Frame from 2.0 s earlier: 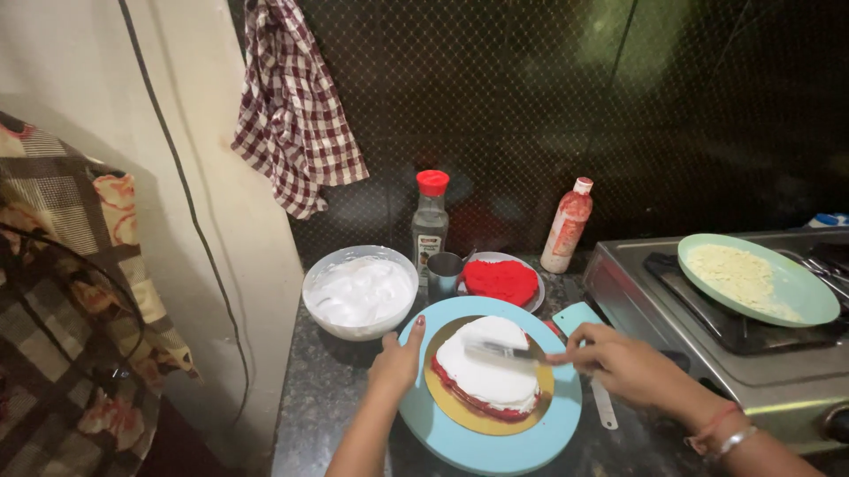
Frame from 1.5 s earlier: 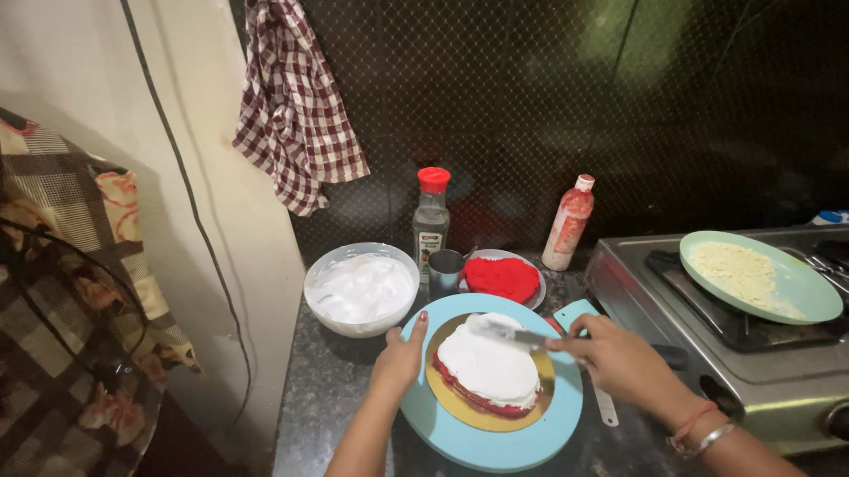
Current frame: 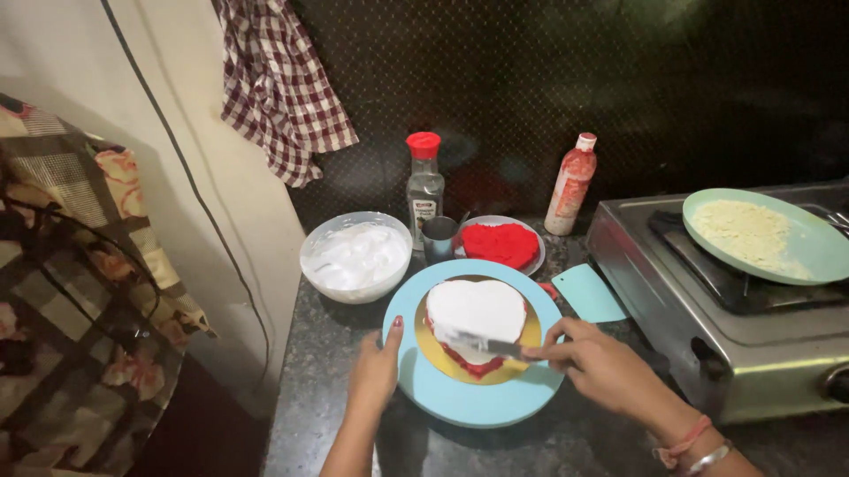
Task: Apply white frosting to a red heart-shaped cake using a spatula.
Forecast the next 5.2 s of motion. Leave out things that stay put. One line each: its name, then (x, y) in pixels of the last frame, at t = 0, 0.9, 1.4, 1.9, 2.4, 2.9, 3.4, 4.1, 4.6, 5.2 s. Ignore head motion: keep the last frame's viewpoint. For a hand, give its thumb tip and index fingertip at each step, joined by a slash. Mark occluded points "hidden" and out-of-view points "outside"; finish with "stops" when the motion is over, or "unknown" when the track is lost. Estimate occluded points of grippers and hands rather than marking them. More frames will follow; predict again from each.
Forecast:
metal offset spatula with black handle: (511, 350) (532, 306) (530, 291) (523, 296) (504, 312) (513, 301) (514, 297) (498, 317) (505, 298) (499, 304)
light blue cake turntable: (472, 401) (485, 391) (484, 391) (484, 393) (479, 393) (484, 392) (484, 392) (486, 394) (487, 392) (487, 386)
left hand: (398, 322)/(374, 334) (397, 322)/(365, 335) (404, 319)/(374, 337) (402, 324)/(397, 360) (400, 320)/(380, 339) (400, 325)/(383, 341) (397, 313)/(382, 329) (391, 315)/(362, 326) (391, 313)/(362, 328) (389, 298)/(353, 315)
right hand: (570, 374)/(521, 357) (566, 328)/(536, 311) (566, 309)/(529, 293) (561, 305)/(529, 289) (547, 324)/(515, 311) (549, 328)/(519, 314) (543, 312)/(519, 296) (542, 321)/(507, 315) (541, 315)/(512, 308) (540, 315)/(506, 306)

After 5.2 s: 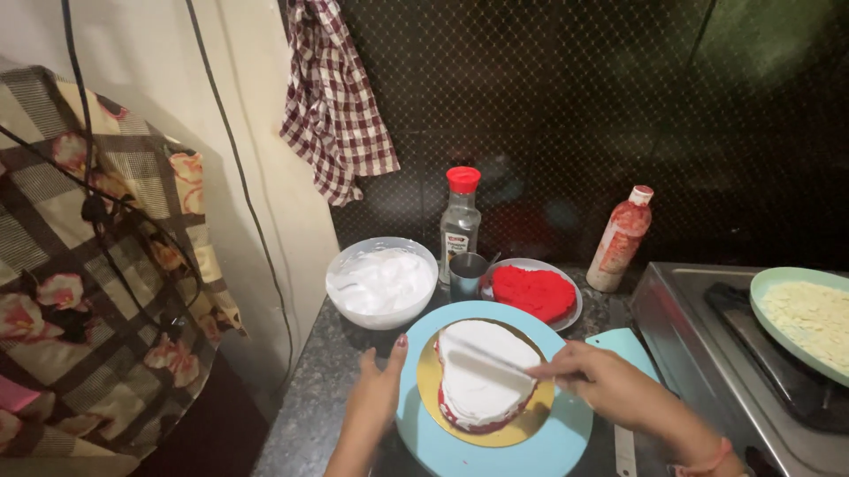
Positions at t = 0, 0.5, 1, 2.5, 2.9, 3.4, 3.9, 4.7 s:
metal offset spatula with black handle: (517, 368) (518, 332) (469, 276) (396, 290) (472, 303) (558, 373) (546, 372) (540, 368)
light blue cake turntable: (491, 460) (403, 392) (403, 392) (403, 392) (403, 392) (493, 461) (495, 464) (494, 472)
left hand: (402, 340)/(367, 350) (406, 311)/(375, 317) (352, 231)/(353, 244) (272, 241)/(293, 264) (285, 307)/(312, 323) (368, 325)/(398, 346) (370, 328)/(391, 341) (394, 325)/(420, 344)
right hand: (561, 390)/(525, 372) (536, 336)/(527, 334) (486, 276)/(478, 278) (416, 283)/(406, 292) (497, 301)/(479, 304) (629, 401)/(566, 376) (600, 392)/(563, 373) (601, 396)/(559, 369)

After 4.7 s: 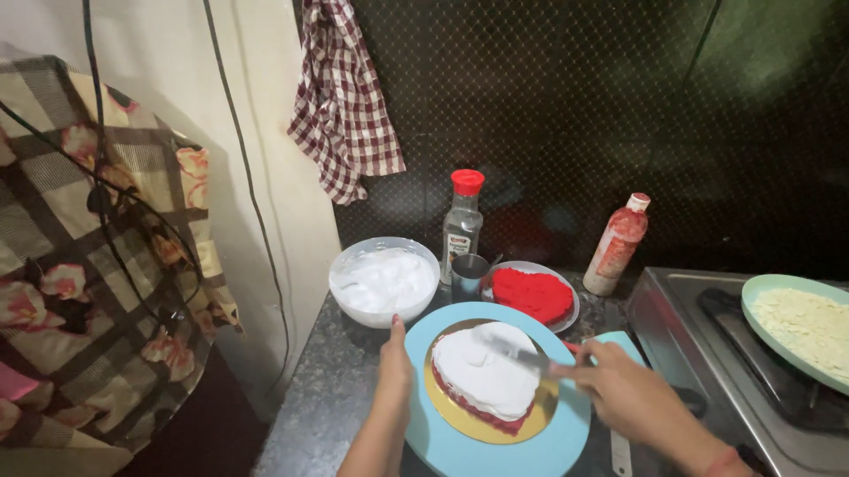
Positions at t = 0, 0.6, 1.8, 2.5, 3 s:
metal offset spatula with black handle: (536, 362) (530, 391) (548, 372) (510, 392) (516, 391)
light blue cake turntable: (492, 458) (488, 457) (459, 462) stops
left hand: (395, 319)/(419, 339) (402, 322)/(428, 341) (412, 334)/(387, 339) (422, 344)/(387, 347) (431, 347)/(392, 339)
right hand: (594, 389)/(554, 363) (587, 425)/(548, 403) (590, 417)/(565, 388) (551, 431)/(515, 399) (554, 436)/(524, 402)

